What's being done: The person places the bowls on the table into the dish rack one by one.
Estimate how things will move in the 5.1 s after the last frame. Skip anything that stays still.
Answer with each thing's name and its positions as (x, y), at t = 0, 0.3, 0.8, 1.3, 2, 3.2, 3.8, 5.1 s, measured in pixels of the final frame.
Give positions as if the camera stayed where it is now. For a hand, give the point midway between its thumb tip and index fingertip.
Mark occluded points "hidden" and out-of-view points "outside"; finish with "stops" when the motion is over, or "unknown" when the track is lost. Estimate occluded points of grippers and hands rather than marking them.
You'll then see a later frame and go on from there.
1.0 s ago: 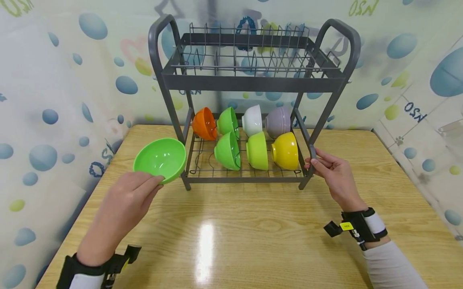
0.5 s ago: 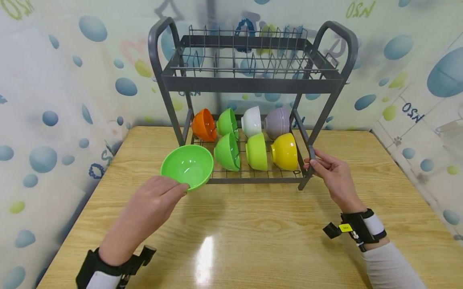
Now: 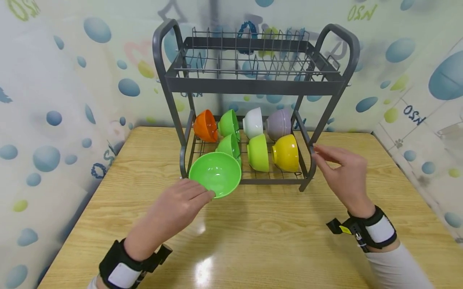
green plastic bowl: (215, 174) (230, 181) (237, 185) (232, 183) (213, 175) (203, 141) (202, 148) (204, 152)
left hand: (206, 197) (219, 203) (227, 207) (224, 201) (162, 106) (173, 105) stops
right hand: (310, 151) (274, 175) (249, 200) (246, 197) (227, 189) (214, 142) (210, 145) (202, 151)

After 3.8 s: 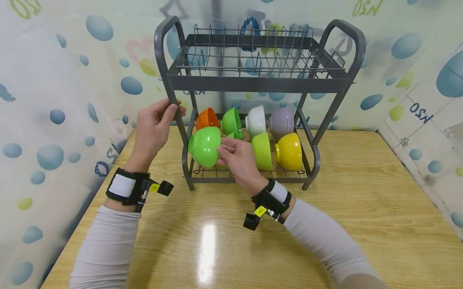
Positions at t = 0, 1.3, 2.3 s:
right hand: (212, 143) (205, 149) (197, 151)

